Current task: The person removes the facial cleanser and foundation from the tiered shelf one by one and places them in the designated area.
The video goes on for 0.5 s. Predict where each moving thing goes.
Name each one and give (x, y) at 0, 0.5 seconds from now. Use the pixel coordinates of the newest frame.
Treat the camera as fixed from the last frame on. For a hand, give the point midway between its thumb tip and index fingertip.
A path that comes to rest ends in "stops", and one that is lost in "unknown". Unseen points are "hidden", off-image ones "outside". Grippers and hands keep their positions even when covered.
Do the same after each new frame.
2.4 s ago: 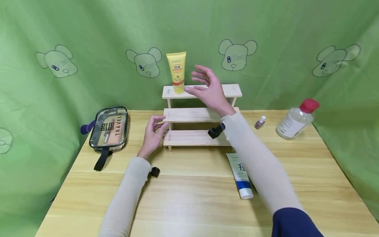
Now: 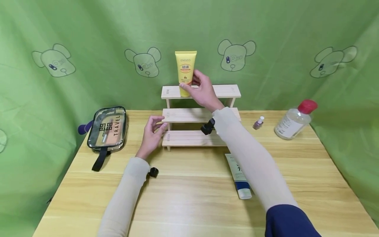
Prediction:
yellow facial cleanser tube: (185, 72) (196, 73)
right hand: (191, 79) (200, 81)

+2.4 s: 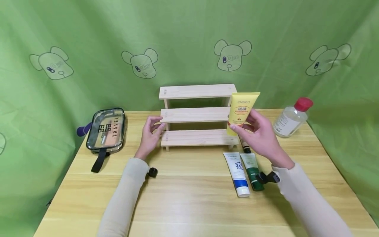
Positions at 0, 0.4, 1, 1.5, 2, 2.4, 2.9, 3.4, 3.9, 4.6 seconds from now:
yellow facial cleanser tube: (240, 113) (248, 118) (256, 129) (263, 143) (267, 151) (266, 159) (267, 164) (267, 166) stops
right hand: (241, 118) (248, 122) (258, 134) (267, 147) (272, 153) (274, 159) (276, 163) (277, 163) (278, 165) (274, 150)

